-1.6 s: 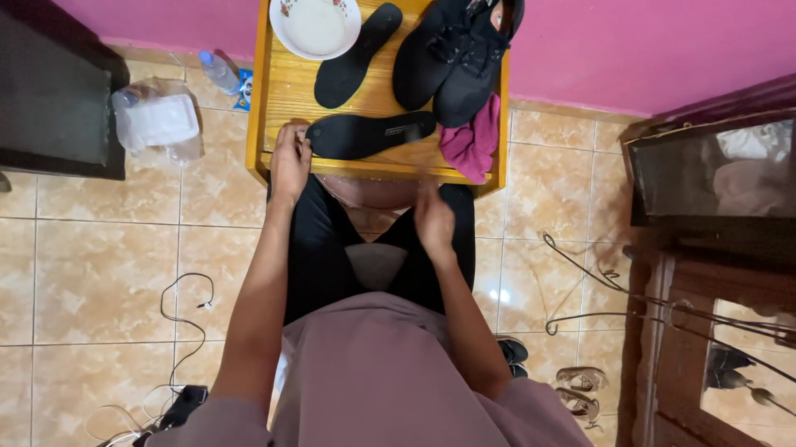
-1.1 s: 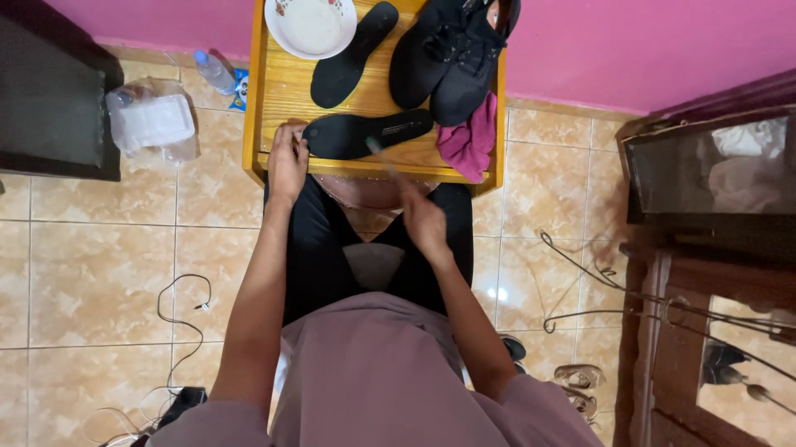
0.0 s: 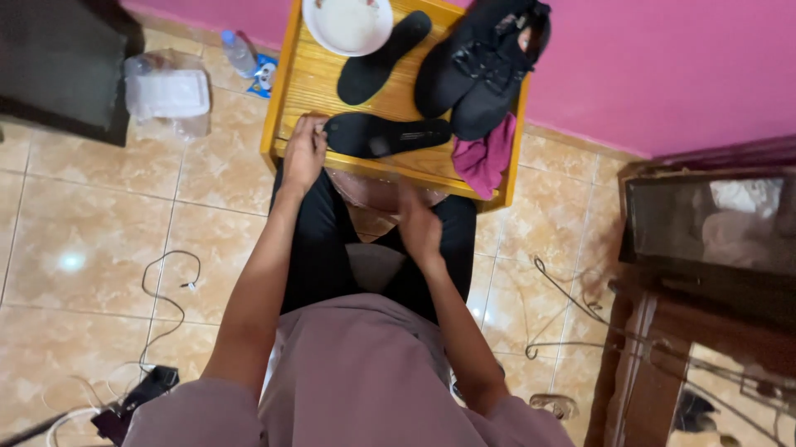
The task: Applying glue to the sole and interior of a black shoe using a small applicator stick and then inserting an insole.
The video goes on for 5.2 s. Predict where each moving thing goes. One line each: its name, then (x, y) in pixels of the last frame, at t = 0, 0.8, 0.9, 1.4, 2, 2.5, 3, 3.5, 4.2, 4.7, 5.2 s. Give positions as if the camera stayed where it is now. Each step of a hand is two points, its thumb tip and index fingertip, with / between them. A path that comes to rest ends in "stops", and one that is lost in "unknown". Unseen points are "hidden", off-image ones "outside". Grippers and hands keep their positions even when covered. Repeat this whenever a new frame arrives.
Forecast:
toothbrush: (397, 175) (365, 157) (346, 165) (405, 161) (446, 177) (404, 182) (435, 176) (374, 174) (361, 161) (371, 168) (417, 175)
right hand: (404, 203)/(402, 183) (369, 179)/(364, 154) (364, 189)/(358, 169) (400, 192)/(401, 167) (432, 201)/(436, 191) (415, 204)/(416, 188) (418, 198)/(425, 189) (383, 191)/(386, 172) (379, 188)/(373, 165) (383, 193)/(383, 169) (417, 206)/(420, 182)

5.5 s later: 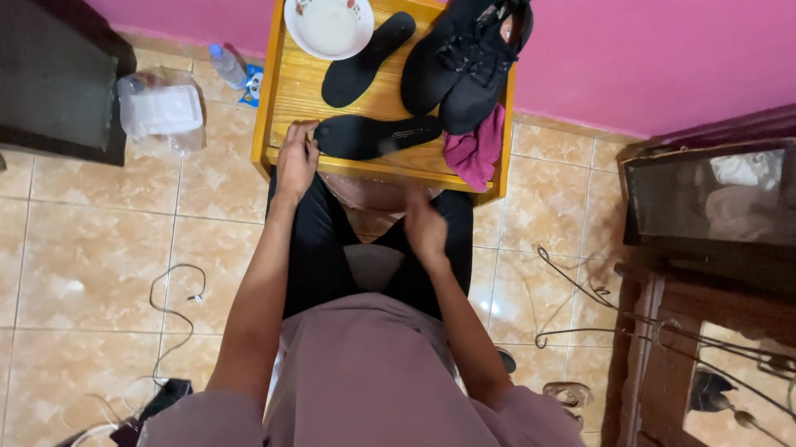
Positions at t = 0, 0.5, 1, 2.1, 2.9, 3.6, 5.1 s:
black insole with yellow underside: (367, 62) (367, 62) (367, 62) (367, 62) (367, 62) (369, 61) (395, 199)
toothbrush: (404, 176) (427, 171) (402, 171) (354, 160) (377, 159) (430, 190) (435, 177)
left hand: (315, 141)/(319, 121) (314, 142)/(317, 123) (314, 143)/(317, 122) (315, 143)/(317, 121) (316, 144)/(318, 121) (344, 107)/(326, 81) (318, 118)/(305, 84)
right hand: (410, 203)/(409, 180) (423, 201)/(425, 181) (405, 195)/(405, 174) (365, 182)/(356, 155) (382, 183)/(377, 160) (435, 215)/(432, 201) (408, 206)/(415, 202)

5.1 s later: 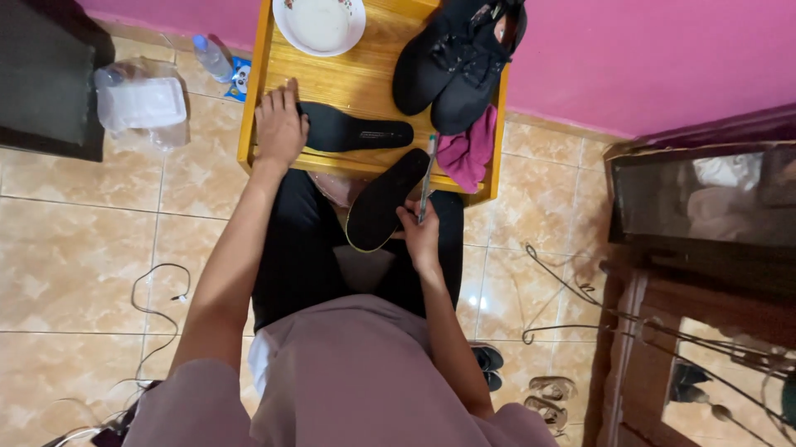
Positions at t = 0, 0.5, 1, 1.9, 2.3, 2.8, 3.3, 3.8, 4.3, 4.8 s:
black insole with yellow underside: (352, 132) (327, 117) (346, 72) (351, 65) stops
black insole with yellow underside: (386, 200) (381, 201) (374, 199) (355, 128) (364, 130) (364, 130) (365, 129) (366, 130) (372, 138) (377, 139)
toothbrush: (427, 179) (419, 179) (411, 178) (379, 87) (351, 42) (343, 38) (340, 39) (346, 42) (401, 171) (363, 167)
left hand: (307, 118)/(293, 83) (272, 111)/(271, 109) (300, 78)/(297, 75) (316, 146)/(298, 111) (309, 142)/(311, 112) (303, 132)/(313, 112) (304, 129)/(308, 119) (307, 132)/(310, 122) (313, 137)/(310, 127) (315, 141)/(313, 130)
right hand: (399, 208)/(406, 203) (392, 205)/(401, 209) (385, 205)/(393, 208) (380, 123)/(385, 116) (360, 58)/(360, 52) (350, 46)/(351, 40) (351, 53)/(349, 43) (365, 55)/(357, 60) (401, 185)/(403, 174) (363, 187)/(366, 169)

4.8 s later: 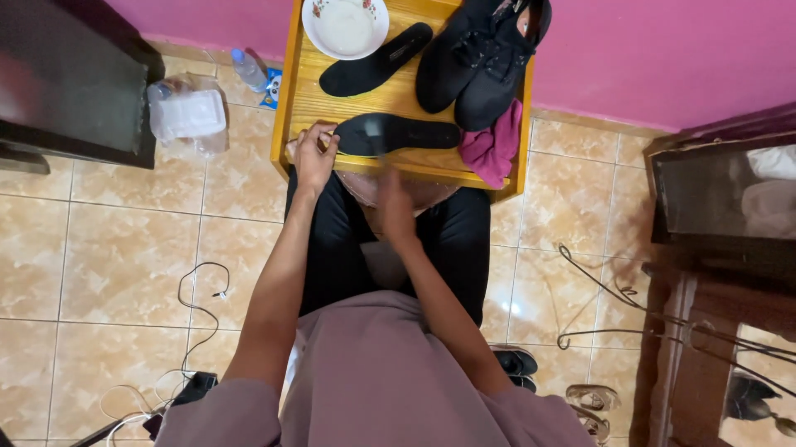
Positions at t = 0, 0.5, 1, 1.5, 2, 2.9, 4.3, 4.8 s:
toothbrush: (383, 161) (372, 157) (371, 160) (383, 169) (424, 168) (424, 170) (402, 159) (394, 147)
left hand: (338, 139)/(336, 129) (336, 138)/(334, 128) (333, 135)/(332, 127) (331, 136)/(322, 117) (333, 138)/(332, 122) (335, 133)/(325, 132) stops
right hand: (383, 181)/(387, 164) (376, 172)/(374, 161) (378, 181)/(379, 175) (389, 187)/(390, 177) (414, 193)/(416, 189) (400, 191)/(398, 195) (406, 181)/(406, 163) (397, 171)/(398, 152)

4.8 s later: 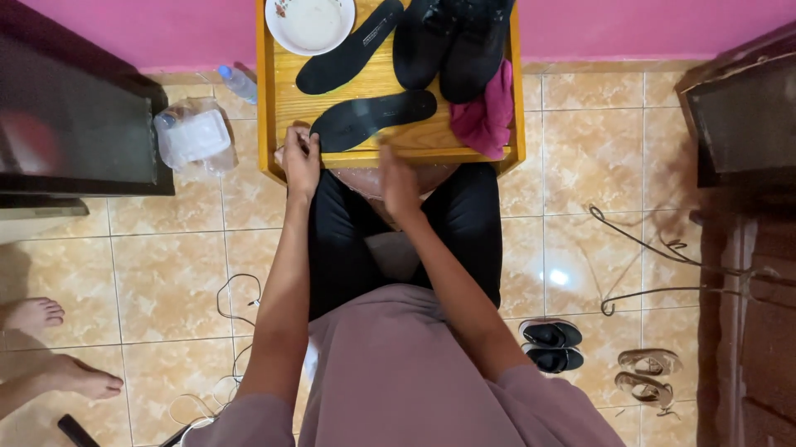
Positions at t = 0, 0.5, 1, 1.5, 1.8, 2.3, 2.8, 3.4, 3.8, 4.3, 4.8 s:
toothbrush: (377, 138) (416, 132) (388, 148) (345, 166) (350, 169) (372, 139) (342, 162) (365, 146) (365, 151) (350, 167) (412, 147)
right hand: (385, 161)/(383, 141) (411, 161)/(413, 143) (396, 169)/(396, 153) (365, 179)/(362, 171) (373, 188)/(365, 171) (379, 172)/(379, 151) (361, 182)/(353, 166) (382, 168)/(377, 156) (380, 174)/(374, 154) (372, 188)/(367, 173) (416, 168)/(413, 156)

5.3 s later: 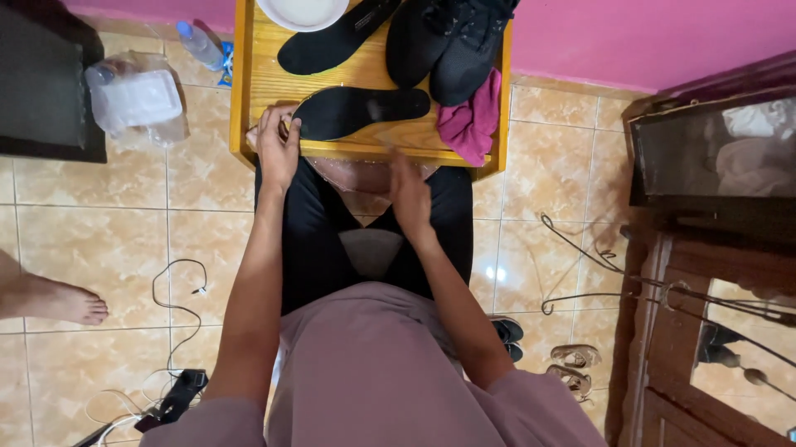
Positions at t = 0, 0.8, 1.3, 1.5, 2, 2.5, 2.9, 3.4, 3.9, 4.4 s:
black insole with yellow underside: (359, 109) (348, 113) (350, 111) (347, 108) (351, 111) (350, 111) (348, 112) (368, 157) (364, 155) (346, 115)
toothbrush: (389, 143) (391, 140) (405, 139) (422, 130) (419, 142) (403, 143) (422, 134) (441, 156) (443, 160) (417, 159)
left hand: (299, 121)/(296, 111) (287, 120)/(289, 106) (287, 121)/(290, 107) (287, 120)/(290, 105) (290, 119)/(292, 104) (290, 120)/(287, 99) (289, 121)/(287, 103) (318, 162)/(321, 164) (309, 156)/(312, 160) (288, 117)/(289, 110)
right hand: (398, 163)/(399, 146) (401, 165)/(409, 151) (405, 161)/(406, 144) (419, 159)/(420, 139) (420, 171)/(424, 159) (412, 170)/(413, 157) (418, 163)/(422, 146) (445, 183)/(443, 174) (446, 187)/(445, 177) (423, 188)/(422, 178)

